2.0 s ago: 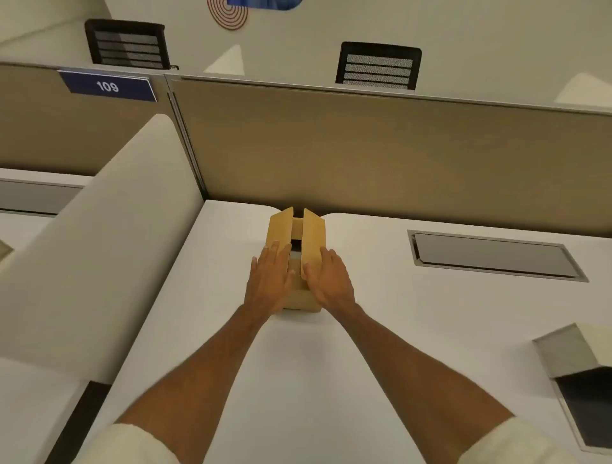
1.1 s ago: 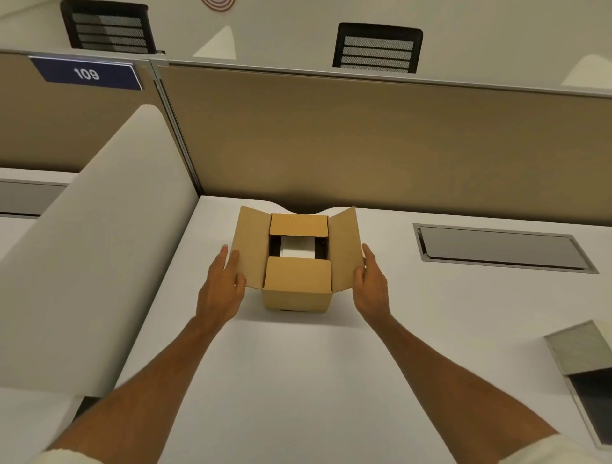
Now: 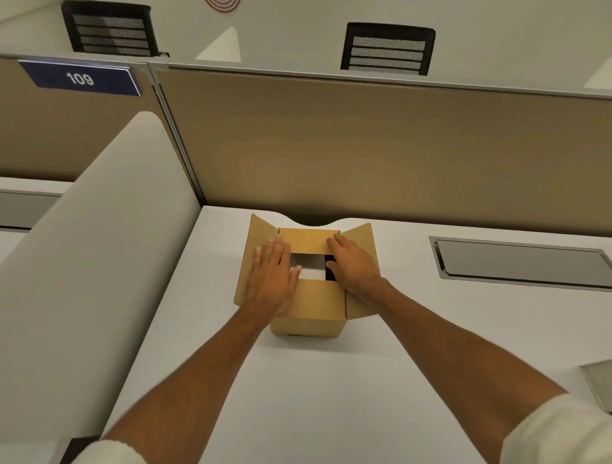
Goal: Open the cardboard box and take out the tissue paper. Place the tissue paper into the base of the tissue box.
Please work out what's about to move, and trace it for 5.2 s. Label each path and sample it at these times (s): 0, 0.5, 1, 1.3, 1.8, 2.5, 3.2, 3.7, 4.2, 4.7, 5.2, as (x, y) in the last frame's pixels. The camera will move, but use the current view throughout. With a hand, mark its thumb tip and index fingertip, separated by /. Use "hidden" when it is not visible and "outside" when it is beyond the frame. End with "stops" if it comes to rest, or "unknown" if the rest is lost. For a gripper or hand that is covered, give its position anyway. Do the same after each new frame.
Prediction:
brown cardboard box: (308, 283) (307, 285) (307, 280) (308, 287) (309, 286) (310, 286) (307, 286) (309, 288) (309, 288) (296, 286) (296, 274)
stack of white tissue paper: (309, 268) (309, 268) (309, 268) (309, 268) (309, 268) (301, 283) (292, 283) (290, 286) (292, 278) (331, 269) (507, 313)
left hand: (299, 264)/(286, 238) (303, 280)/(302, 277) (312, 325)/(309, 306) (311, 337)/(286, 287) (314, 343)/(275, 284) (314, 343)/(269, 278) (312, 342)/(268, 278) (313, 345)/(269, 280) (316, 346)/(263, 281) (294, 322)/(279, 292) (377, 290)/(402, 311)
right hand: (328, 260)/(330, 245) (329, 244)/(326, 236) (327, 222)/(343, 202) (313, 245)/(318, 225) (316, 244)/(322, 222) (295, 281)/(316, 283) (285, 285)/(305, 287) (280, 285)/(301, 285) (284, 272)/(305, 268) (319, 249)/(334, 246) (438, 267)/(430, 266)

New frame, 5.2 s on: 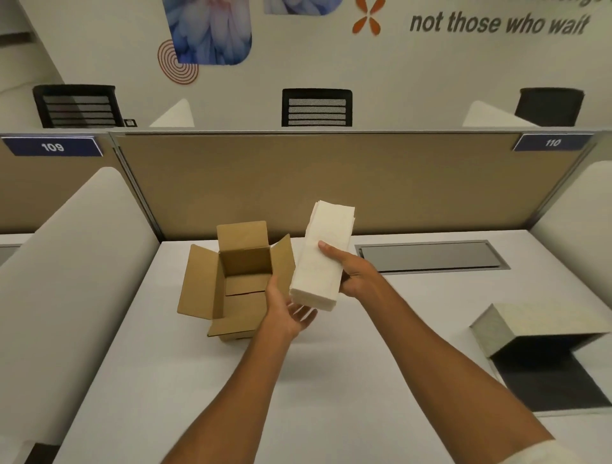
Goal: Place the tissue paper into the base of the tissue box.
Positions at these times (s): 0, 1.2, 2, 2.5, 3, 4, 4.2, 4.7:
stack of white tissue paper: (323, 255) (514, 347) (596, 375) (577, 375) (569, 376) (593, 375) (585, 376) (560, 375)
left hand: (281, 272)/(305, 288) (469, 354)/(451, 344) (569, 380)/(528, 376) (557, 382)/(514, 377) (541, 377)/(500, 375) (580, 385)/(540, 353) (584, 413)/(538, 341) (532, 405)/(519, 354)
right hand: (315, 248)/(320, 252) (538, 318)/(527, 319) (611, 364)/outside (590, 363)/(595, 366) (584, 365)/(592, 368) (608, 386)/(589, 345) (610, 404)/(574, 339) (603, 407)/(557, 343)

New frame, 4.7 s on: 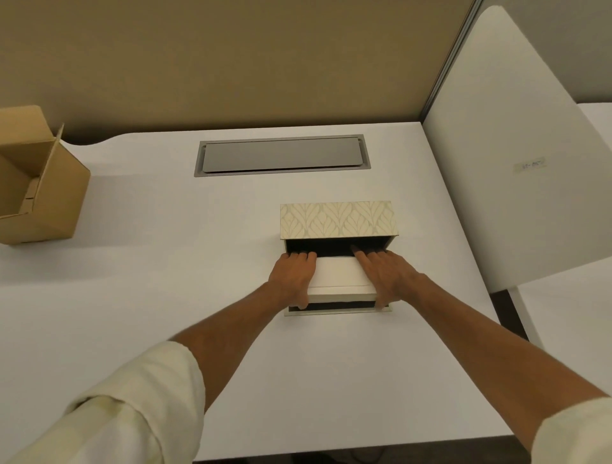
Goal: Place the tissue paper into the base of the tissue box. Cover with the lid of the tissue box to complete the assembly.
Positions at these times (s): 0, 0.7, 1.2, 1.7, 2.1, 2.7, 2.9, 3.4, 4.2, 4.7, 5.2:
cream patterned tissue box lid: (338, 224) (338, 224) (338, 224) (337, 226) (339, 234) (339, 236) (340, 236) (339, 235) (341, 247) (342, 258) (343, 266)
left hand: (301, 304)/(311, 257) (309, 307)/(314, 254) (275, 226)/(270, 230) (278, 218)/(283, 232) (272, 222)/(286, 244) (275, 231)/(285, 268) (274, 230)/(290, 269) (275, 230)/(293, 268) (287, 243)/(289, 253) (271, 250)/(302, 272) (304, 255)/(307, 272)
right hand: (374, 307)/(355, 247) (370, 305)/(356, 251) (381, 239)/(396, 225) (393, 221)/(390, 237) (392, 230)/(388, 242) (393, 237)/(390, 237) (389, 238)/(387, 235) (388, 238)/(386, 235) (399, 244)/(391, 253) (409, 250)/(389, 267) (390, 259)/(383, 271)

